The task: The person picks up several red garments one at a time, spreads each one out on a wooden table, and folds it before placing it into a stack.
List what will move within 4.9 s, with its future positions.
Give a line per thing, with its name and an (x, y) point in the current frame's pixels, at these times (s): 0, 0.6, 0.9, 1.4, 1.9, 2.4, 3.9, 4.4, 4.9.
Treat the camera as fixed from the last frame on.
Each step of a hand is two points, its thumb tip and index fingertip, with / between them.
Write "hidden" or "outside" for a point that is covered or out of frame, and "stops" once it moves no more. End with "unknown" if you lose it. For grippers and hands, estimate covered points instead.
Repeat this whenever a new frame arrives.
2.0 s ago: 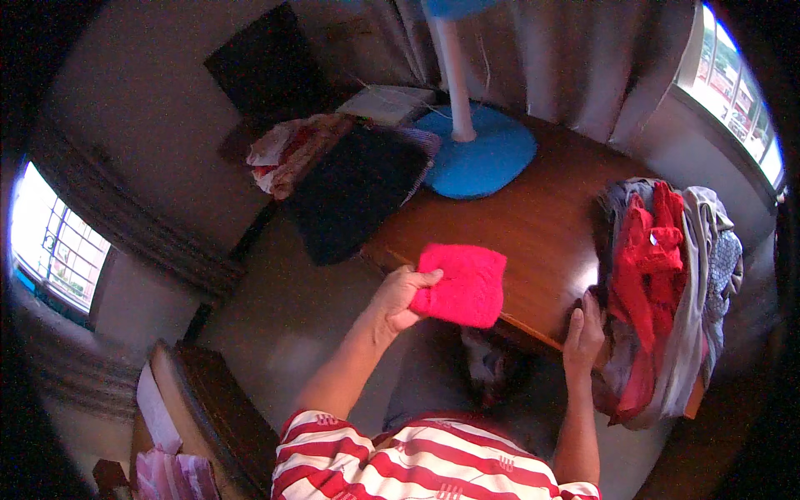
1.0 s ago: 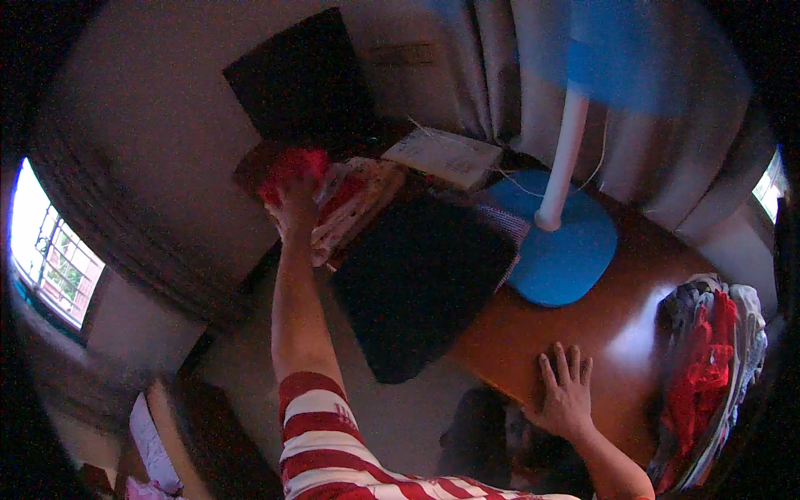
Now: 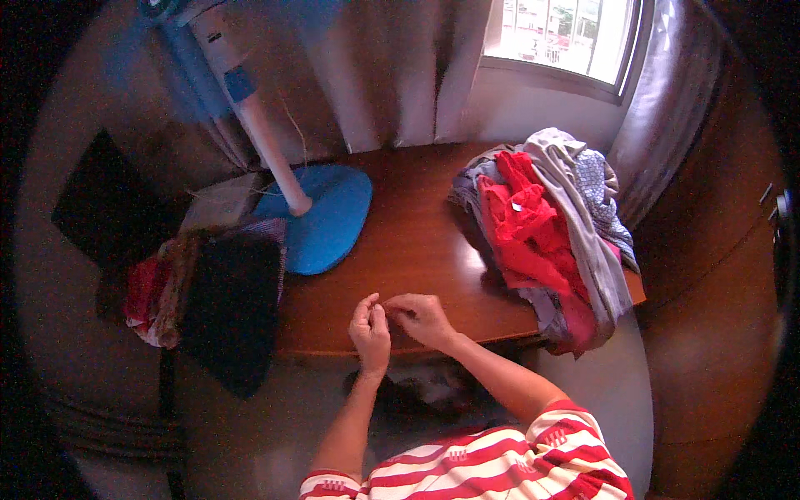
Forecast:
red underwear with blue tag: (521, 209) (525, 211) (574, 176) (455, 285) (464, 279) (467, 281) (443, 293) (421, 298) (422, 304)
left hand: (376, 304)/(379, 296) (386, 308)/(383, 302) (384, 306)/(383, 301) (384, 297)/(383, 293) (453, 341)/(424, 298) (439, 324)/(431, 303) (371, 324)/(378, 317) (342, 329)/(335, 314) (335, 334)/(337, 330)
right hand: (393, 320)/(388, 309) (543, 208)/(536, 198) (606, 172)/(589, 156) (435, 322)/(426, 298) (443, 318)/(433, 296) (445, 317)/(436, 295) (452, 321)/(447, 303) (497, 300)/(491, 281) (489, 306)/(499, 292)

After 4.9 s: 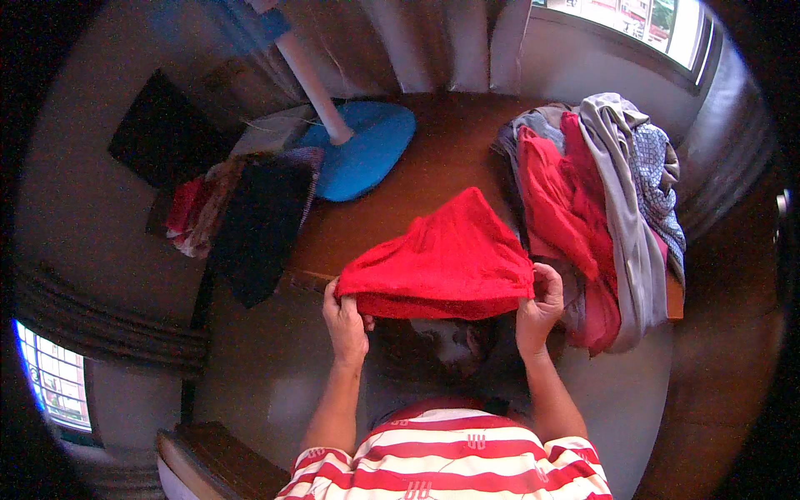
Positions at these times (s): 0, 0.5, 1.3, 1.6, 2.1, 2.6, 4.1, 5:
red underwear with blue tag: (444, 262) (449, 266) (439, 266) (438, 273) (445, 288) (459, 292) (462, 292) (462, 285)
left hand: (345, 281)/(350, 277) (347, 288)/(359, 286) (350, 291)/(356, 279) (363, 289)/(369, 275) (369, 296)/(376, 287) (399, 300)/(378, 281) (386, 297)/(389, 286) (455, 315)/(442, 285)
right hand: (517, 278)/(531, 265) (510, 289)/(527, 279) (504, 297)/(503, 289) (511, 284)/(511, 265) (515, 284)/(508, 274) (528, 287)/(510, 282) (532, 281)/(532, 272) (470, 316)/(470, 303)

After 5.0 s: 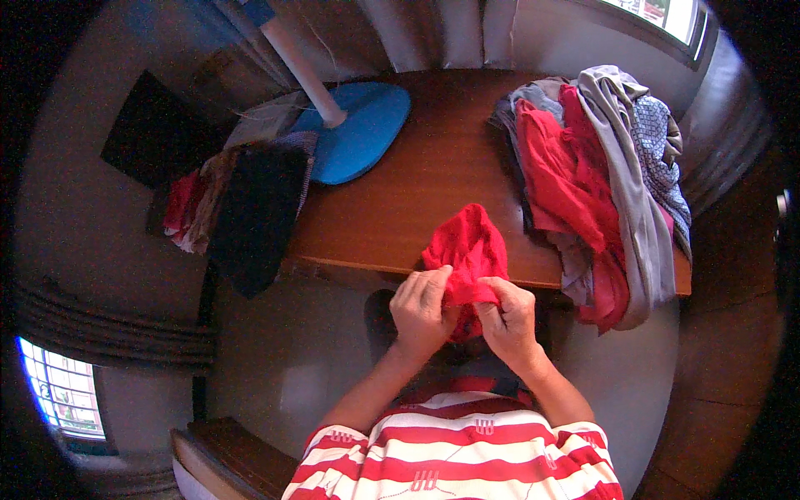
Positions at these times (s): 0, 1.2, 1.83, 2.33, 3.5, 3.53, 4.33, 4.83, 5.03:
red underwear with blue tag: (468, 262) (464, 266) (461, 263) (459, 259) (459, 268) (459, 268) (452, 263) (468, 283) (460, 300)
left hand: (461, 294)/(446, 264) (366, 266)/(378, 255) (400, 268)/(421, 255) (408, 274)/(428, 259) (410, 272)/(429, 257) (410, 272)/(429, 257) (354, 250)/(382, 244) (412, 244)/(446, 246) (375, 242)/(415, 239)
right hand: (477, 294)/(477, 281) (549, 253)/(544, 240) (493, 299)/(485, 269) (466, 305)/(471, 288) (475, 299)/(481, 302) (475, 299)/(481, 302) (523, 270)/(519, 246) (539, 252)/(502, 245) (531, 289)/(497, 275)

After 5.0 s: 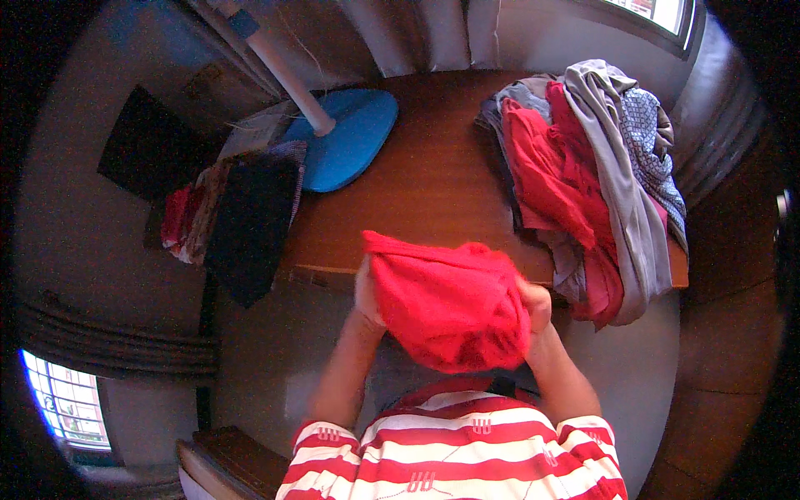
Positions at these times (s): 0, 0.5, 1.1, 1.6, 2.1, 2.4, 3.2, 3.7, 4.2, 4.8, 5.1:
red underwear with blue tag: (450, 302) (439, 291) (433, 344) (425, 278) (435, 355) (428, 301) (424, 257) (430, 229) (438, 243) (438, 251) (438, 256)
left hand: (365, 248)/(404, 244) (360, 319)/(355, 312) (338, 304)/(350, 302) (308, 280)/(318, 273) (270, 330)/(275, 312) (282, 272)/(289, 271) (273, 203)/(287, 194) (327, 278)/(334, 276) (338, 298)/(346, 292) (339, 292)/(346, 286) (341, 304)/(349, 300)
right hand: (520, 289)/(485, 276) (535, 324)/(531, 320) (574, 409)/(573, 404) (554, 316)/(574, 298) (630, 400)/(628, 364) (602, 319)/(622, 292) (557, 189)/(559, 168) (541, 263)/(538, 251) (537, 281)/(533, 266) (530, 294)/(532, 282) (530, 307)/(536, 302)

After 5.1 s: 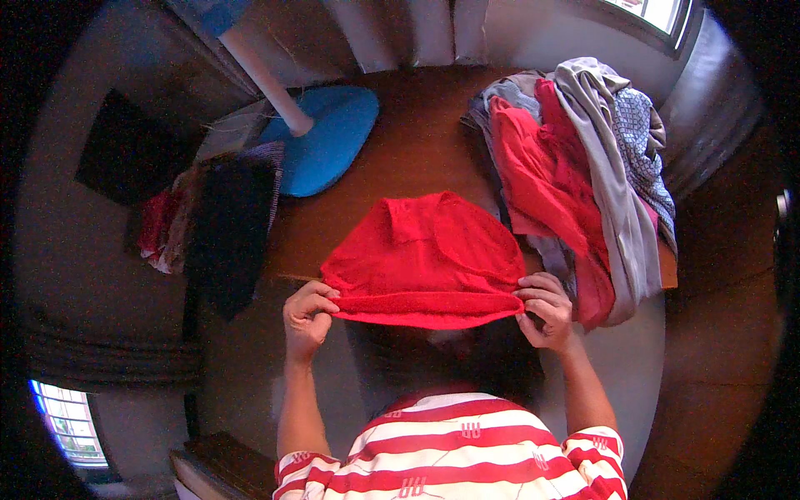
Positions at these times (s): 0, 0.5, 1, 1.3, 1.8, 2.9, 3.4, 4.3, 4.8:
red underwear with blue tag: (425, 262) (427, 256) (423, 239) (421, 238) (420, 241) (415, 241) (419, 239) (434, 251) (437, 251)
left hand: (325, 315)/(333, 311) (320, 304)/(326, 301) (329, 223)/(334, 211) (328, 219)/(330, 205) (334, 218)/(330, 204) (339, 257)/(337, 272) (348, 259)/(351, 273) (349, 276)/(343, 273) (344, 273)/(343, 275)
right hand: (520, 312)/(526, 307) (523, 301)/(526, 289) (518, 210)/(521, 208) (511, 208)/(516, 209) (506, 213)/(515, 205) (413, 264)/(431, 215) (405, 291)/(406, 234) (406, 305)/(416, 244) (425, 298)/(407, 249)

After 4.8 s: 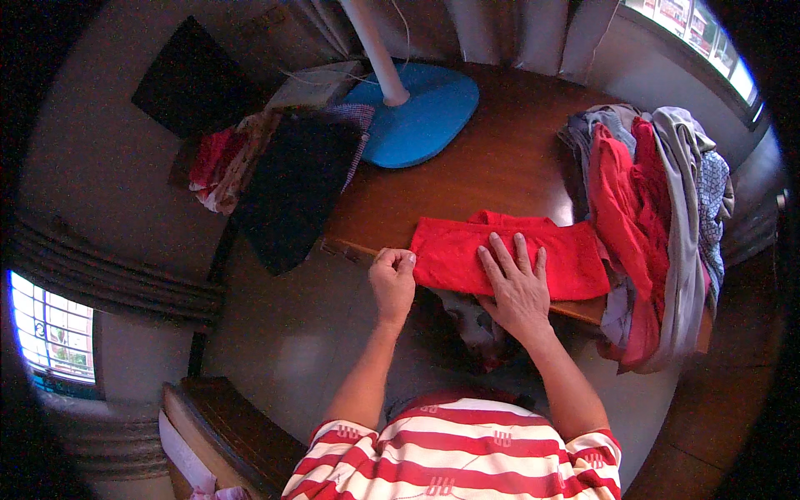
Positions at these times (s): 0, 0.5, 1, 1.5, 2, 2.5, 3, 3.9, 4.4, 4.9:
red underwear with blue tag: (509, 257) (507, 258) (506, 256) (506, 256) (506, 256) (483, 248) (511, 238) (504, 236) (509, 241) (497, 243)
left hand: (412, 255)/(409, 257) (411, 253)/(410, 255) (372, 252)/(375, 252) (313, 311)/(313, 317) (405, 305)/(406, 299) (430, 254)/(420, 243) (526, 276)/(530, 244) (512, 254)/(500, 208) (502, 276)/(510, 241) (474, 244)/(489, 244)

